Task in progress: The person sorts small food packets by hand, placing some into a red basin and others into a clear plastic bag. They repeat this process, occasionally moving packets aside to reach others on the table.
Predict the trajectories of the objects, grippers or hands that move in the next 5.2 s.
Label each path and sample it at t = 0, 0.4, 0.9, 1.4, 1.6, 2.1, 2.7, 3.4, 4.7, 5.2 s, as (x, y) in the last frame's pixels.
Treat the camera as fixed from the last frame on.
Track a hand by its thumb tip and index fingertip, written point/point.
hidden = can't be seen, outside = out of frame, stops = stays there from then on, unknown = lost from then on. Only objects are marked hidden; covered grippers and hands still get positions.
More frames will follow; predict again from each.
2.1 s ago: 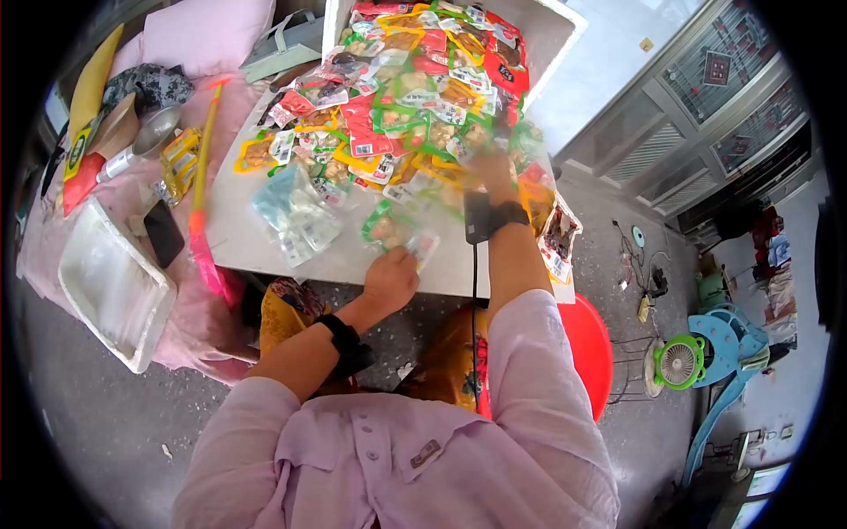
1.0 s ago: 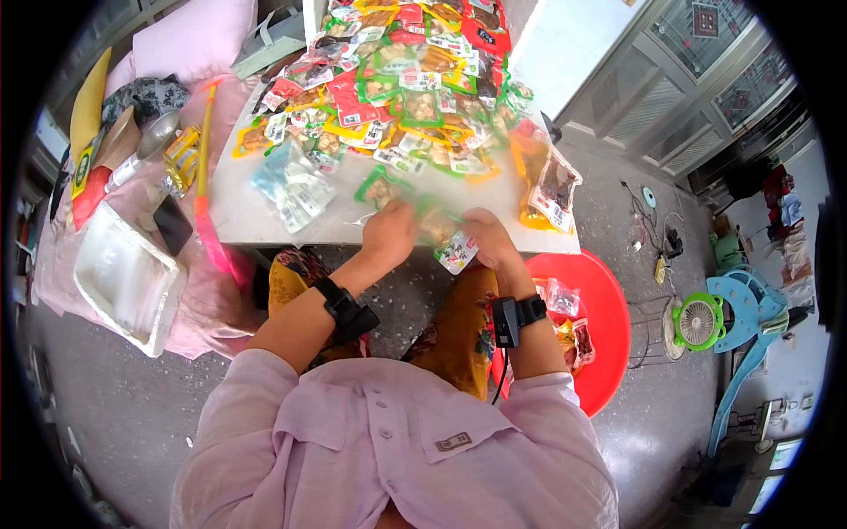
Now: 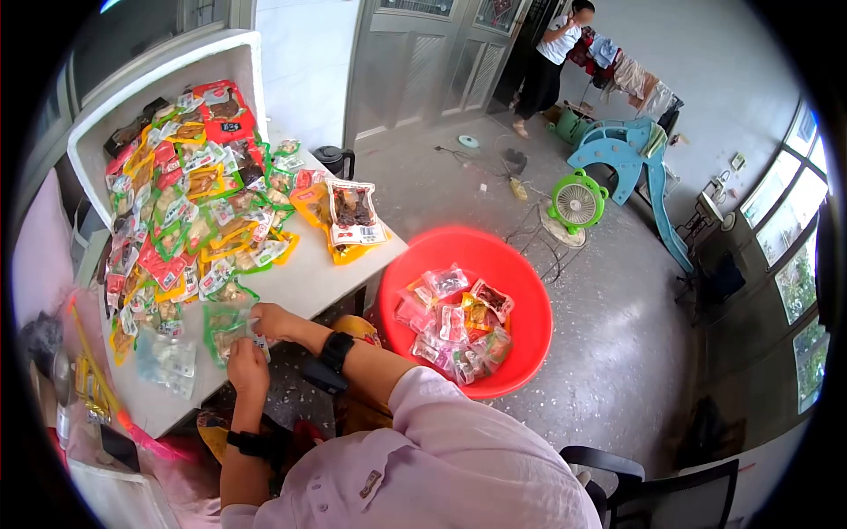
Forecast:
clear plastic zip bag: (232, 331) (230, 332) (226, 333) (226, 331) (225, 330) (221, 317) (210, 320) stops
green-edged snack packet: (238, 336) (233, 336) (227, 338) (225, 335) (223, 335) (219, 326) (208, 330) stops
left hand: (253, 347)/(251, 346) (248, 348)/(246, 344) (245, 351)/(243, 349) (244, 350)/(242, 344) (243, 349)/(242, 343) (250, 337)/(247, 329) (240, 341)/(235, 338) stops
right hand: (255, 328)/(248, 325) (253, 332)/(252, 334) (251, 333)/(247, 336) (253, 319)/(252, 321) (252, 313)/(251, 311) (257, 297)/(256, 292) (246, 268)/(246, 267) (207, 228)/(207, 225) (284, 202)/(287, 199) (295, 204)/(292, 207)

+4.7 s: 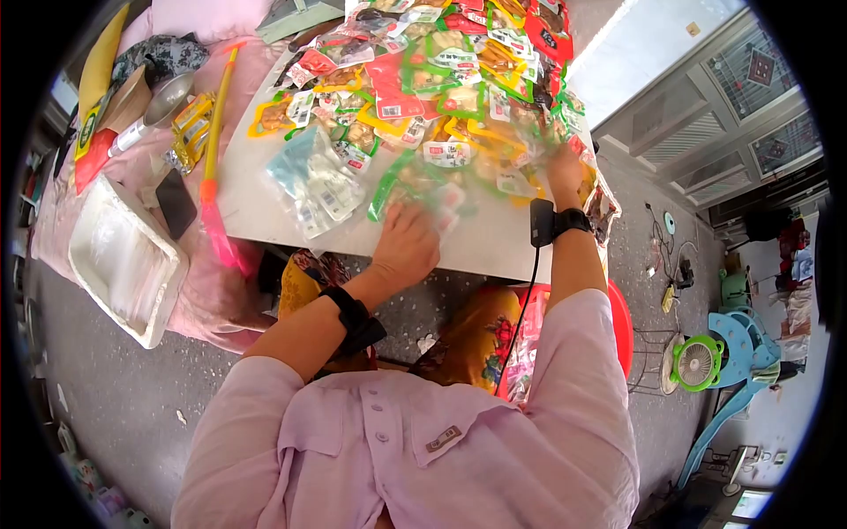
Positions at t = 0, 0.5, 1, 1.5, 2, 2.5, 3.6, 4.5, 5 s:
clear plastic zip bag: (418, 192) (422, 198) (423, 205) (426, 215) (425, 213) (423, 218) (434, 257) (445, 253) (450, 276)
green-edged snack packet: (547, 143) (571, 167) (501, 260) (463, 236) (435, 208) (430, 214) hidden hidden hidden
left hand: (433, 244)/(433, 238) (431, 244)/(430, 239) (435, 250)/(438, 244) (439, 266)/(439, 264) (434, 268)/(436, 264) (423, 286)/(431, 272) (377, 212)/(378, 211) (406, 226)/(406, 229) (412, 237)/(414, 235)
right hand: (555, 153)/(558, 152) (586, 180)/(579, 177) (528, 261)/(524, 261) (479, 242)/(472, 238) (460, 240)/(459, 234) (483, 233)/(491, 217) (523, 219)/(520, 211) (536, 215)/(532, 216) (539, 246)/(537, 243)

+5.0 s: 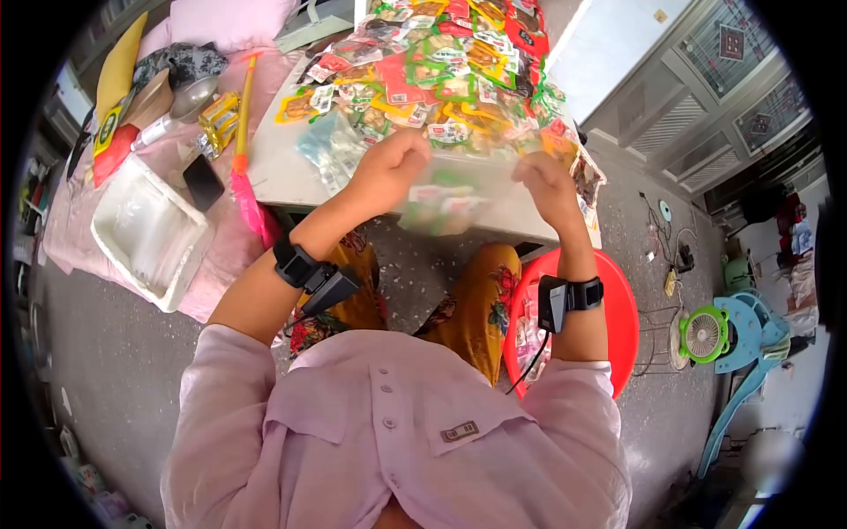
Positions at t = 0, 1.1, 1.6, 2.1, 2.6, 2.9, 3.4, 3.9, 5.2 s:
clear plastic zip bag: (454, 192) (446, 174) (446, 170) (440, 175) (479, 174) (564, 237) (572, 342) (574, 364) (571, 365)
left hand: (423, 156)/(424, 156) (424, 153)/(424, 149) (419, 156)/(410, 161) (421, 158)/(418, 159) (352, 231)/(351, 222) (330, 270)/(332, 256) stops
right hand: (521, 168)/(520, 168) (514, 158)/(512, 159) (503, 152)/(504, 149) (469, 155)/(469, 153) (520, 162)/(525, 160) (603, 238)/(603, 239) (579, 344)/(578, 346) (551, 361)/(553, 363) (547, 357)/(547, 361)

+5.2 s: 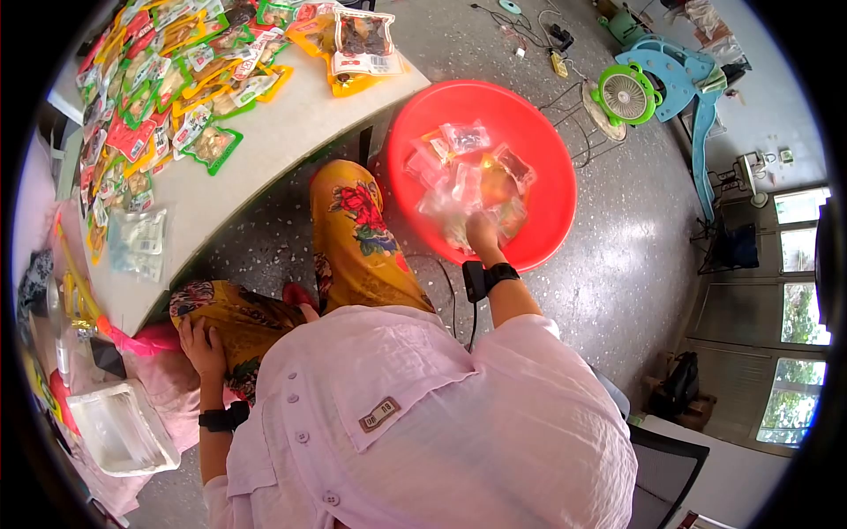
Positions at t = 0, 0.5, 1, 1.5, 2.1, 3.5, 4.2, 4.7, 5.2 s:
clear plastic zip bag: (498, 212) (498, 212) (510, 201) (499, 206) (461, 211) stops
clear plastic zip bag: hidden hidden hidden hidden hidden (116, 435) (88, 371) (155, 288) (178, 281)
right hand: (468, 220)/(472, 223) (473, 219)/(475, 221) (536, 187)/(536, 191) (462, 226)/(464, 225) (403, 172)/(409, 162) (332, 211)/(329, 196) (212, 241)/(205, 224) (203, 239)/(195, 241) (214, 237)/(208, 240)

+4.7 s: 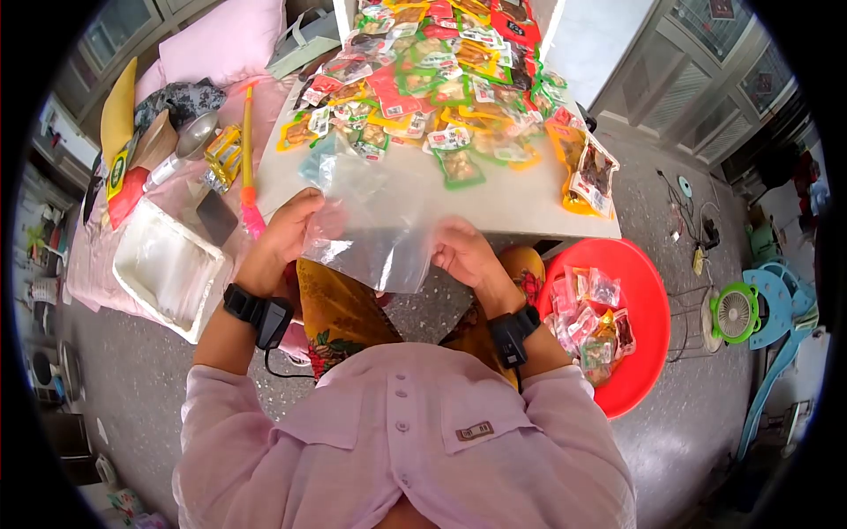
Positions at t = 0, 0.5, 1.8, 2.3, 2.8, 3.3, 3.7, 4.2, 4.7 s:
clear plastic zip bag: (371, 227) (379, 238) (410, 195) (408, 190) (409, 191) (412, 193) (412, 194) (416, 193) (421, 191)
green-edged snack packet: (458, 164) (458, 164) (458, 164) (460, 165) (466, 182) (465, 196) (460, 211) (457, 209) (457, 204)
left hand: (321, 200)/(324, 200) (347, 209)/(352, 209) (419, 207)/(415, 210) (416, 208)/(415, 209) (421, 214)/(416, 215) (421, 213)/(417, 214) (422, 214)/(418, 214) (424, 208)/(420, 208) (429, 207)/(428, 207)
right hand: (440, 232)/(431, 228) (448, 238)/(435, 235) (435, 187)/(441, 176) (443, 179)/(447, 169) (456, 179)/(463, 175) (463, 186)/(478, 159) (458, 207)/(472, 185) (456, 197)/(486, 179) (469, 198)/(463, 190)

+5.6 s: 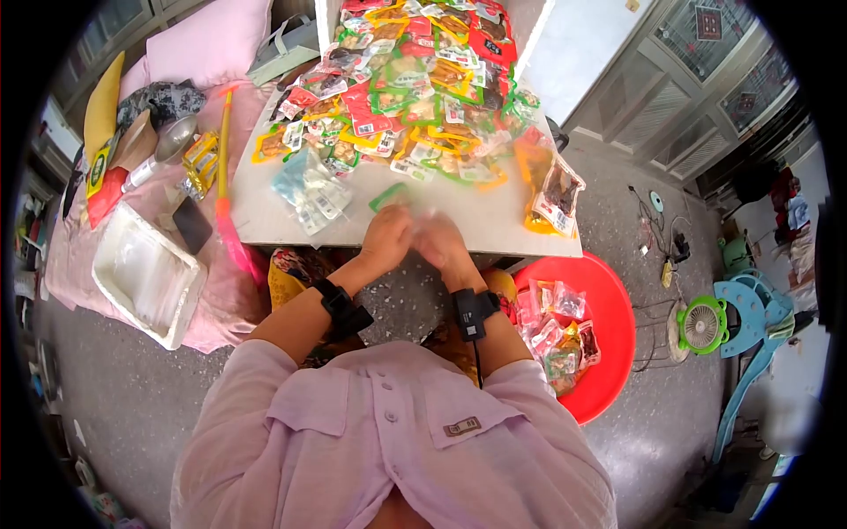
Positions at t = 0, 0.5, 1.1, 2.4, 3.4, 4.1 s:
green-edged snack packet: (400, 205) (387, 191) (396, 191) (408, 189) (400, 195) (385, 196)
green-edged snack packet: (341, 157) (341, 157) (341, 157) (380, 185) (465, 238) (398, 220)
clear bag of blue and white packets: (312, 192) (312, 192) (273, 187) (278, 197) stops
left hand: (409, 228)/(409, 226) (410, 225)/(409, 215) (318, 192)/(310, 175) (363, 193)/(367, 191) (417, 233)/(412, 231) (420, 240)/(416, 239)
right hand: (416, 219)/(415, 215) (426, 205)/(424, 199) (443, 210)/(444, 207) (422, 216)/(424, 202) (479, 245)/(477, 233) (430, 219)/(426, 222)

